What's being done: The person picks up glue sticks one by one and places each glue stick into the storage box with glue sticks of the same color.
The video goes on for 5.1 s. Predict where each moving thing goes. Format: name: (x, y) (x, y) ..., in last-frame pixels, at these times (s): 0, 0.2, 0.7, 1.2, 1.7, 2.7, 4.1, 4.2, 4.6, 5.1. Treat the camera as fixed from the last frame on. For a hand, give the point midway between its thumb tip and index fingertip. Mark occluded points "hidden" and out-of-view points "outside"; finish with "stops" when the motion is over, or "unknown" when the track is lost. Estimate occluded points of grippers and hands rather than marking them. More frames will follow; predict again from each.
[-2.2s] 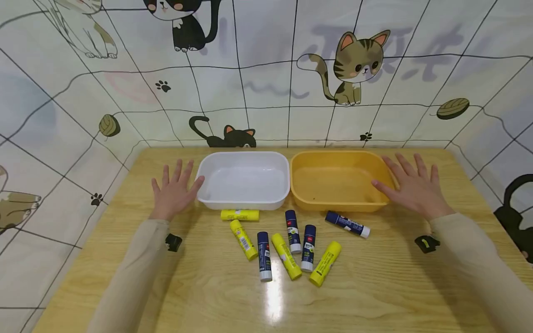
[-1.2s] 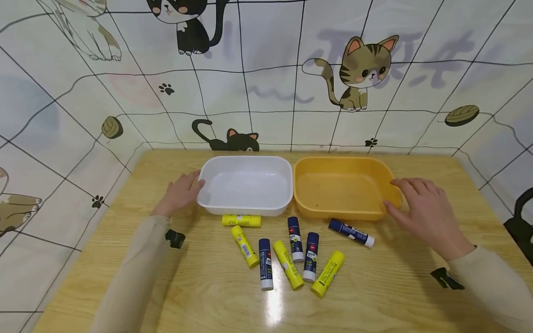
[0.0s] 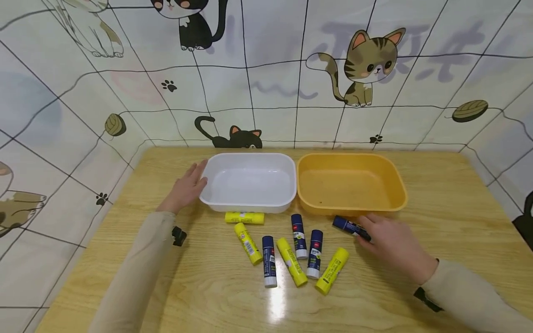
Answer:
dark blue glue stick: (354, 228) (352, 229) (350, 232) (354, 231) (356, 228) (366, 204) (370, 185) stops
right hand: (359, 232) (358, 235) (357, 237) (361, 236) (361, 232) (370, 210) (372, 186) (372, 187) (370, 187) (370, 191)

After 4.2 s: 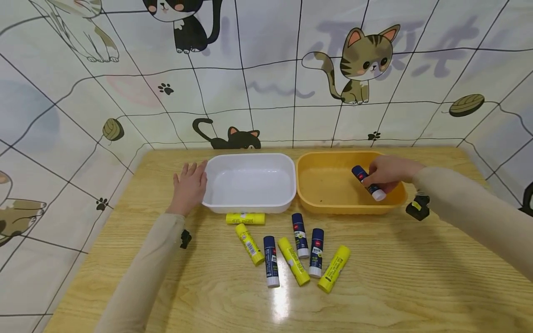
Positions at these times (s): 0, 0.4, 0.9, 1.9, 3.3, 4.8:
right hand: (370, 184) (368, 185) (369, 189) (369, 182) (366, 205) (327, 247)

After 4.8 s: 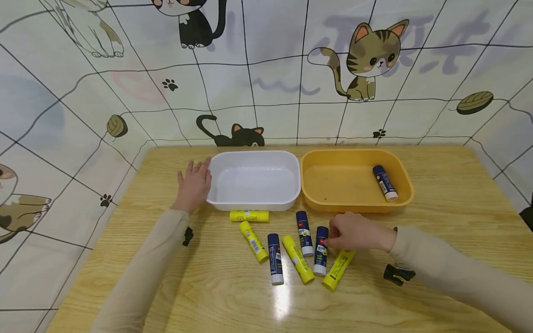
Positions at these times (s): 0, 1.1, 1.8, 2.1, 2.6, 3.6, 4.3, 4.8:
dark blue glue stick: (321, 251) (318, 249) (320, 244) (323, 241) (332, 236) (363, 208) (371, 186) (372, 179)
right hand: (333, 245) (319, 242) (317, 233) (319, 232) (328, 226) (359, 199) (370, 177) (372, 170)

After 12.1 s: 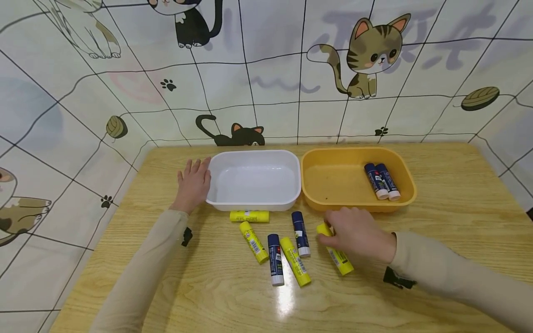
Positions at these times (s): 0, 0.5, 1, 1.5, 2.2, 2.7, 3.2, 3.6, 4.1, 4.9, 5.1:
yellow glue stick: (335, 249) (323, 237) (309, 223) (297, 213) (282, 196) (277, 183) (275, 177) (274, 179) (270, 183) (224, 188) (224, 188)
right hand: (329, 236) (318, 224) (305, 211) (295, 200) (282, 183) (279, 174) (276, 167) (273, 167) (270, 171) (274, 173) (278, 174)

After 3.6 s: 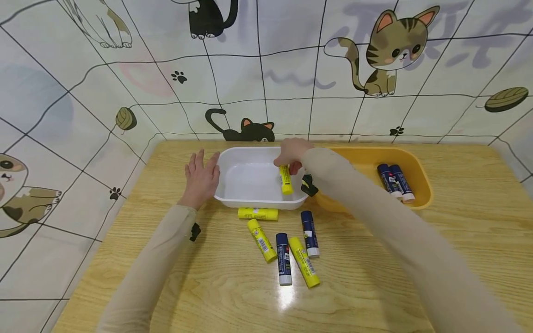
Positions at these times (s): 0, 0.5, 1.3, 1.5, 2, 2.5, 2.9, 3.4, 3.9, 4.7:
yellow glue stick: (286, 178) (281, 181) (234, 185) stops
dark blue glue stick: (310, 234) (310, 234) (310, 234) (310, 234) (310, 234) (310, 234) (310, 234) (311, 234) (310, 234) (320, 238)
right hand: (283, 165) (280, 169) (285, 171) (289, 172) (296, 183) (303, 200) (311, 222) (315, 232) (311, 233) (323, 238)

